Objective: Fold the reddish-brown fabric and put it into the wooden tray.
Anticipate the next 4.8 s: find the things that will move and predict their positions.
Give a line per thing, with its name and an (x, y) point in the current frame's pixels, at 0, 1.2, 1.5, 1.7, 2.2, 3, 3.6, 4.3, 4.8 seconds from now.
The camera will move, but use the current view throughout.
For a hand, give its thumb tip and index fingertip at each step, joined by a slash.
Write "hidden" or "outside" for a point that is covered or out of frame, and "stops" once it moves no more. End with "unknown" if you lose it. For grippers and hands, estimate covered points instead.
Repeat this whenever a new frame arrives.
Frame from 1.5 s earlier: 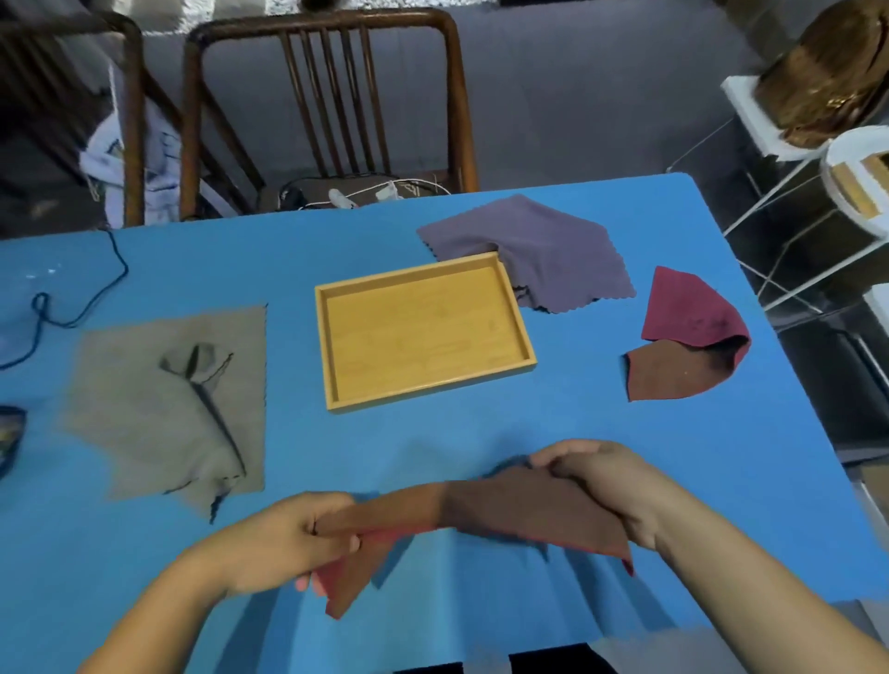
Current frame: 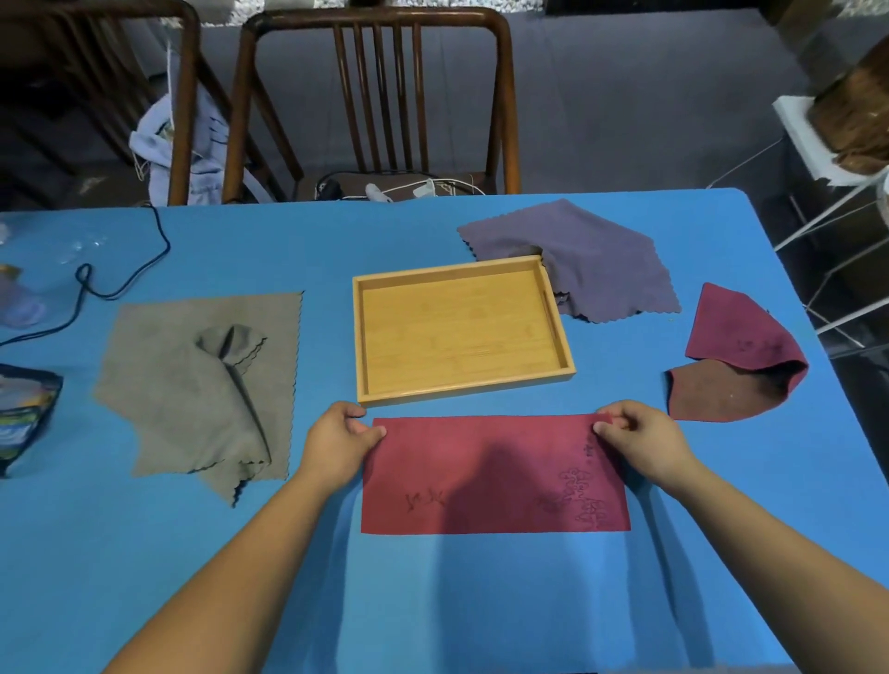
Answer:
reddish-brown cloth: (495, 474) (487, 509) (494, 504) (508, 505) (588, 528) (567, 500) (480, 282) (478, 293) (478, 294)
left hand: (383, 427)/(366, 415) (369, 500)/(364, 484) (377, 487)/(358, 492) (457, 484)/(450, 456) (602, 459)/(606, 452) (532, 486)/(511, 489) (431, 281)/(420, 274) (434, 281)/(428, 288) (427, 363)/(433, 345)
right hand: (595, 426)/(599, 426) (606, 494)/(599, 466) (607, 492)/(607, 469) (523, 491)/(512, 481) (611, 497)/(597, 479) (615, 499)/(614, 484) (530, 257)/(536, 245) (537, 273)/(528, 278) (751, 396)/(795, 373)

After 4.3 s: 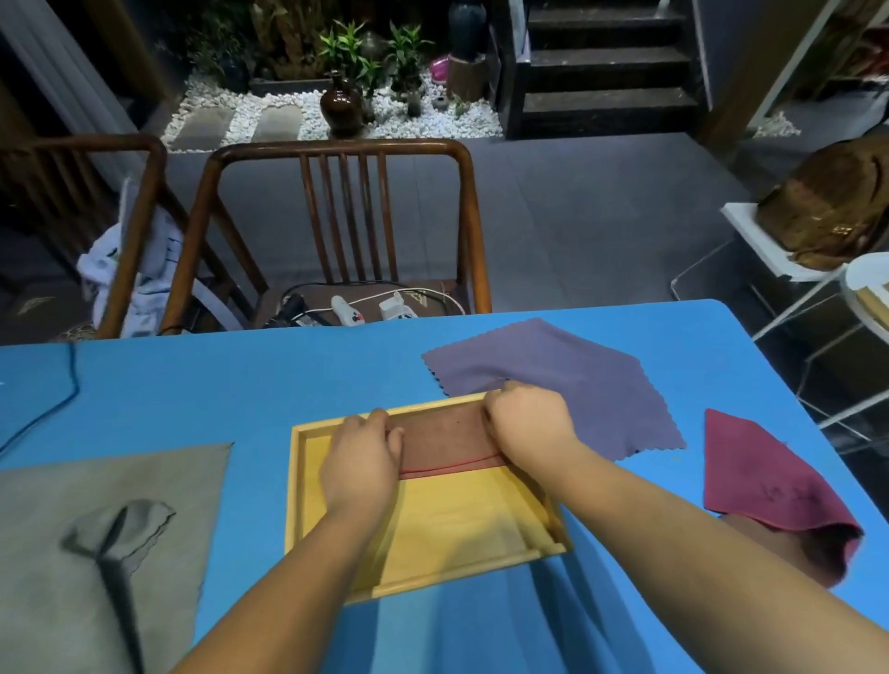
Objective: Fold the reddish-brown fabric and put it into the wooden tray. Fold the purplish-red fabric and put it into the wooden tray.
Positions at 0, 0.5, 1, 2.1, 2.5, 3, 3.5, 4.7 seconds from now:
purplish-red cloth: (778, 500) (787, 517) (756, 525) outside outside outside outside outside
left hand: (392, 428)/(385, 435) (380, 549)/(389, 522) outside outside outside outside outside outside
right hand: (515, 411)/(505, 415) (802, 570)/(848, 536) (809, 511)/(819, 545) outside outside (601, 662)/(588, 656) outside outside

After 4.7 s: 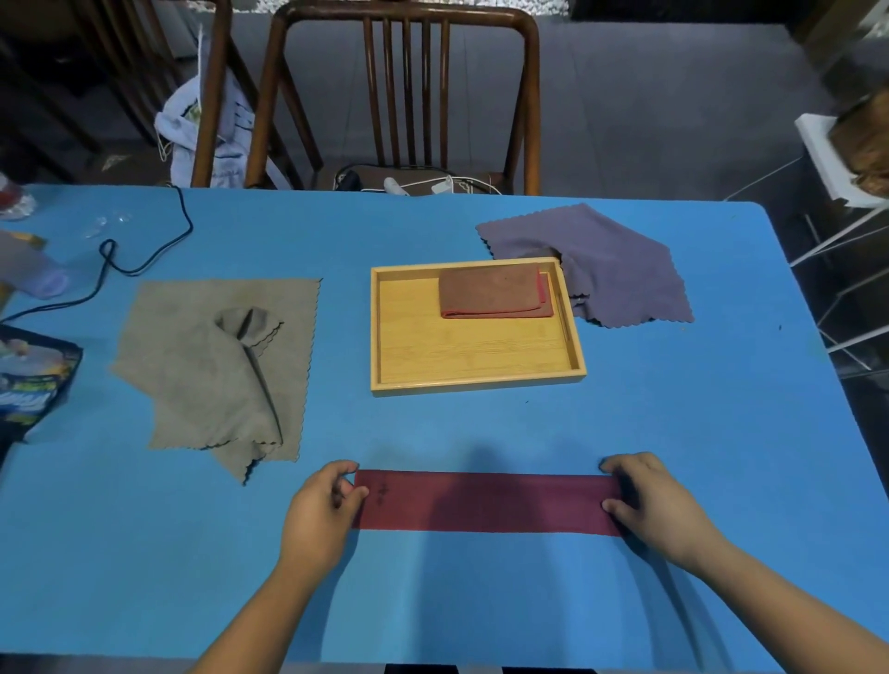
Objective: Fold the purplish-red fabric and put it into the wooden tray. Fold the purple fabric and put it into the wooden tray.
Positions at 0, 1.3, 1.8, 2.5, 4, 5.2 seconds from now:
purplish-red cloth: (486, 502) (411, 495) (421, 501) (506, 325) hidden (509, 342)
purple cloth: (596, 263) (596, 263) (596, 263) (596, 263) (628, 370) (532, 418)
left hand: (361, 486)/(358, 466) (350, 483)/(341, 499) (377, 476)/(362, 482) (459, 308)/(467, 300) (564, 319)/(576, 216) (434, 400)/(428, 444)
right hand: (609, 506)/(602, 477) (465, 494)/(479, 466) (474, 491)/(482, 489) (558, 314)/(558, 297) (691, 228)/(697, 248) (618, 334)/(609, 354)

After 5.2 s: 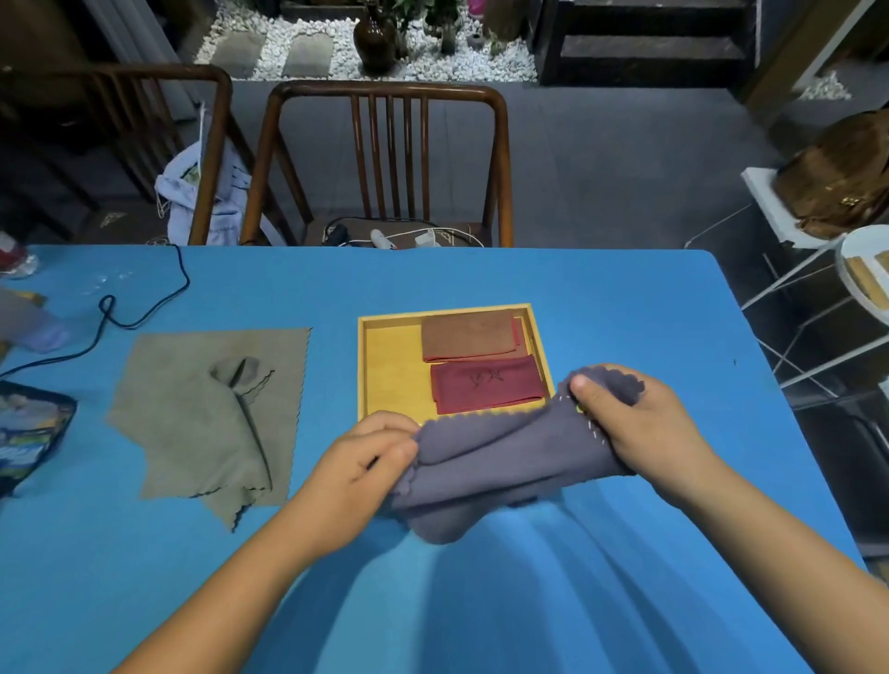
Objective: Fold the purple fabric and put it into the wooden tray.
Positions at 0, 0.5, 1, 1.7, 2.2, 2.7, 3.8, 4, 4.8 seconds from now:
purple cloth: (507, 456) (461, 513) (462, 538) (457, 514) (455, 508) (454, 476) (484, 462) (491, 461) (453, 413)
left hand: (413, 442)/(408, 484) (357, 604)/(399, 586) (387, 573)/(396, 560) (366, 466)/(355, 488) (373, 564)/(383, 568) (364, 456)/(364, 452) (540, 456)/(538, 459) (528, 471)/(532, 465) (430, 410)/(433, 409)

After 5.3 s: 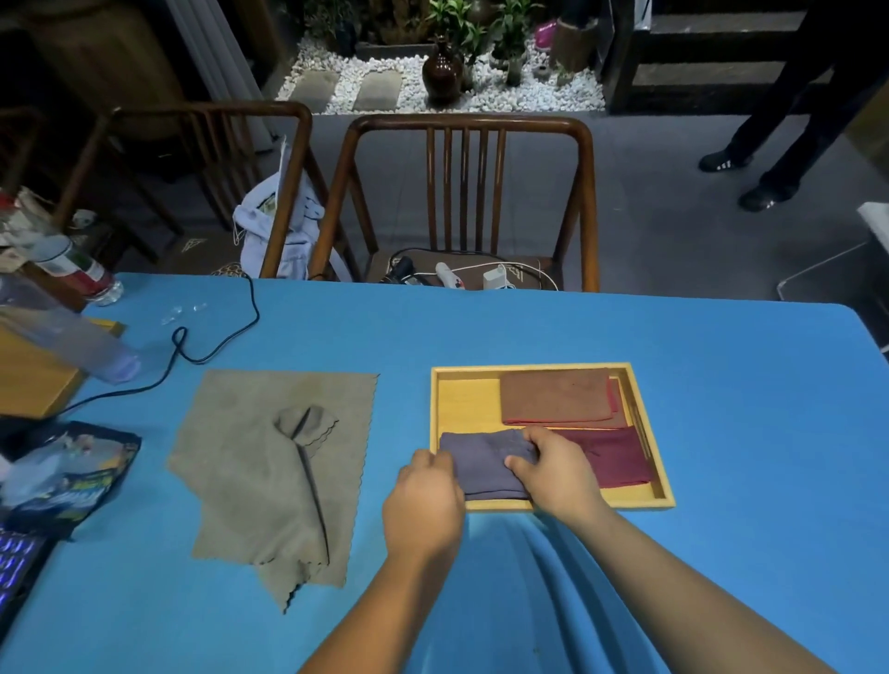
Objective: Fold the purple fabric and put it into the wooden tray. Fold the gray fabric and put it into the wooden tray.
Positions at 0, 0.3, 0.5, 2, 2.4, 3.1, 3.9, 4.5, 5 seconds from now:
gray cloth with bamboo print: (278, 500) (278, 500) (278, 500) (571, 668) (600, 632) (573, 624) (563, 640) (560, 659) (561, 659)
left hand: (449, 474)/(448, 469) (475, 521)/(472, 512) (409, 564)/(418, 551) outside (465, 593)/(471, 602) (448, 660)/(466, 623) (463, 575)/(461, 540) outside/(446, 653) (462, 634)/(454, 605)
right hand: (510, 456)/(519, 437) (512, 466)/(530, 440) (423, 515)/(413, 496) (647, 574)/(640, 599) (711, 510)/(688, 524) outside/(707, 655) (670, 611)/(661, 595) outside outside/(669, 660)

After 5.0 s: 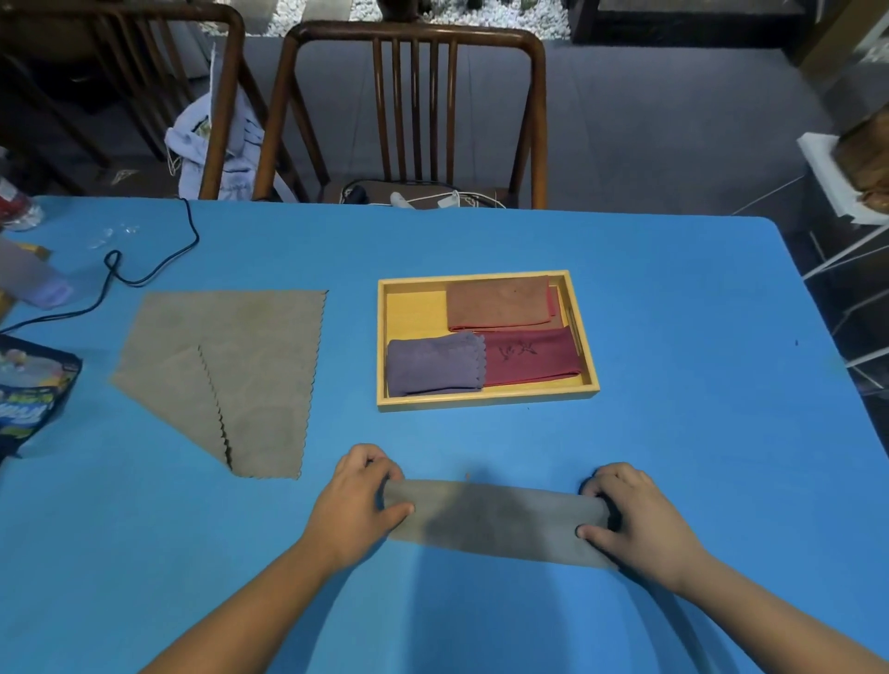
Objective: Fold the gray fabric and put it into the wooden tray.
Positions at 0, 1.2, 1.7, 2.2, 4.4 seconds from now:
gray cloth with bamboo print: (497, 521) (496, 441) (515, 411) (525, 349) (527, 352)
plain gray cloth: (232, 375) (232, 375) (232, 375) (232, 375) (476, 556)
left hand: (409, 506)/(402, 484) (538, 462)/(532, 465) (474, 386)/(487, 387) (486, 342)/(483, 329) (380, 586)/(393, 568)
right hand: (585, 534)/(585, 510) (535, 458)/(525, 494) (557, 402)/(529, 393) (552, 344)/(558, 325) (593, 571)/(591, 551)

